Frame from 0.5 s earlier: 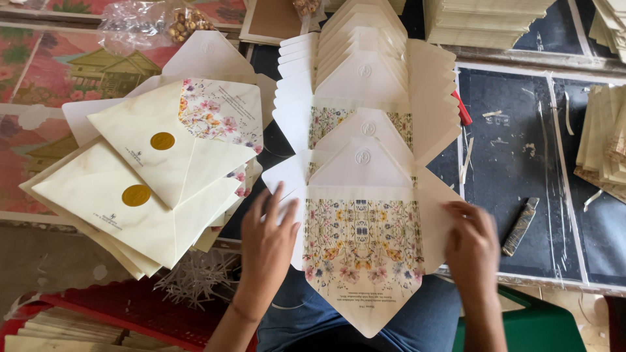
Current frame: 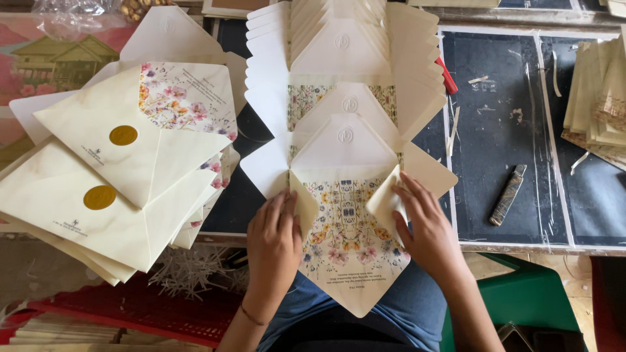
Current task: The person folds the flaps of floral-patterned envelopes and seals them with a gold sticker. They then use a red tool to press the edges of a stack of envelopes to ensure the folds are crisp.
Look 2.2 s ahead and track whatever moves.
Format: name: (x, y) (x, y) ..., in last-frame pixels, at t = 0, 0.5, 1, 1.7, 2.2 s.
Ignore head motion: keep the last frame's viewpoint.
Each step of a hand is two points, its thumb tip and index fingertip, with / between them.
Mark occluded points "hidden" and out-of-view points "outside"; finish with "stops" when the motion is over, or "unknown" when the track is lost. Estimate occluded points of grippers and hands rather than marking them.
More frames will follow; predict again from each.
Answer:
left hand: (296, 217)/(294, 194) (309, 218)/(299, 188) (310, 230)/(308, 180) (307, 198)/(291, 152) (305, 198)/(323, 167)
right hand: (396, 213)/(395, 188) (384, 221)/(382, 182) (390, 247)/(382, 183) (385, 196)/(382, 156) (386, 194)/(360, 185)

